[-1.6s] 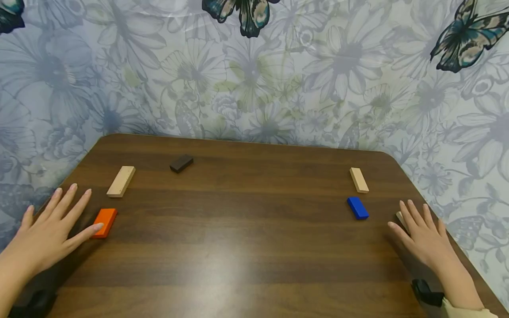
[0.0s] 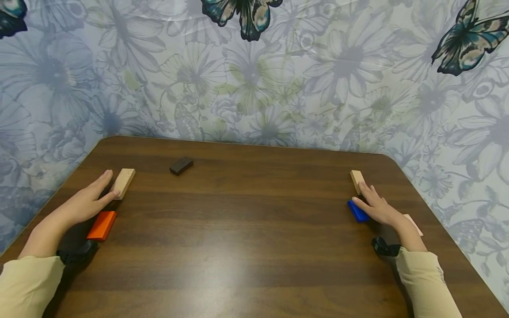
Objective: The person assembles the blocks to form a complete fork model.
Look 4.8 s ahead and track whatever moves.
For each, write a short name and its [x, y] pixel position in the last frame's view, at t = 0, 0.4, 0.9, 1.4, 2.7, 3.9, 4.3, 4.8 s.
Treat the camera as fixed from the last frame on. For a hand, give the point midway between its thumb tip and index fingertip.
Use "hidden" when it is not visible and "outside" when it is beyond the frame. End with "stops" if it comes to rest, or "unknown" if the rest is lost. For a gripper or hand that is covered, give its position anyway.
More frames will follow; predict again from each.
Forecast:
long light wooden block: [122, 183] [122, 183] [122, 183] [120, 183] hidden [237, 197] [237, 198] [238, 201]

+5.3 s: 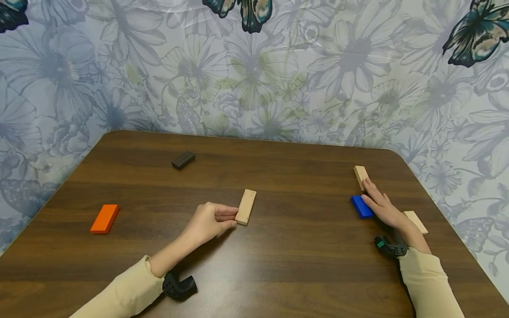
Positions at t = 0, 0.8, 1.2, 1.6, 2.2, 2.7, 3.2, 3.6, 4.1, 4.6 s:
long light wooden block: [362, 177] [362, 177] [362, 177] [362, 177] [363, 178] [362, 178] [361, 178] [363, 177] [350, 161] [312, 153]
left hand: [231, 217] [243, 207] stops

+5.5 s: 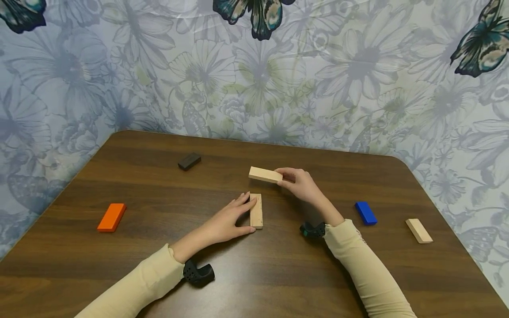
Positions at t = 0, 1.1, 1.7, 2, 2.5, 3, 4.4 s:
long light wooden block: [266, 175] [255, 188] [256, 195] [256, 195] [257, 194] stops
right hand: [270, 177] [259, 188] [259, 195] [260, 196] [261, 196] [262, 193] [380, 197]

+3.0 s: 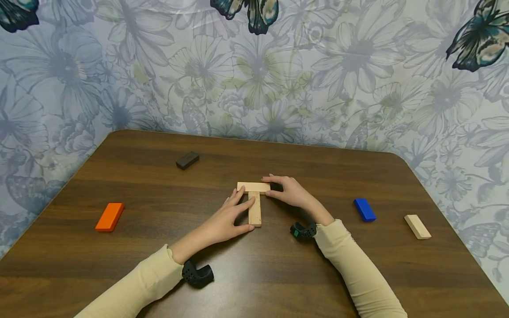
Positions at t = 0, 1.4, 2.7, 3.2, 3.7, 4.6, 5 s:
short light wooden block: [418, 226] [418, 226] [418, 226] [411, 227] [413, 225] [400, 198] [379, 189]
right hand: [257, 186] [374, 190] [403, 220] [405, 222] [406, 222] [395, 196] [372, 188]

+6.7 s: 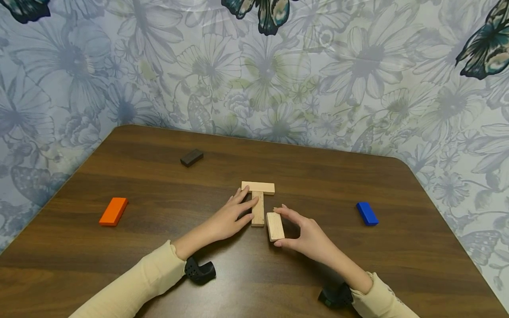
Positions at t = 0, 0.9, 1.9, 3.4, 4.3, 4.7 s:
short light wooden block: [275, 227] [263, 238] [262, 233] [256, 239] stops
right hand: [268, 225] [257, 234] [258, 230] [253, 239] [287, 211] [348, 190]

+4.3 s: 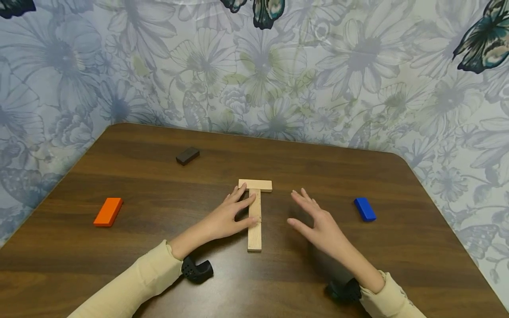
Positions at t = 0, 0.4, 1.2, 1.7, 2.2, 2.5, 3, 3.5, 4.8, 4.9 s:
blue block: [365, 209] [365, 209] [365, 209] [363, 206] [364, 204] [364, 202] [349, 195] [333, 183] [277, 169] [275, 168]
right hand: [285, 207] [346, 185] [359, 205] [357, 207] [359, 205] [359, 202] [345, 195] [327, 185] [272, 169] [270, 168]

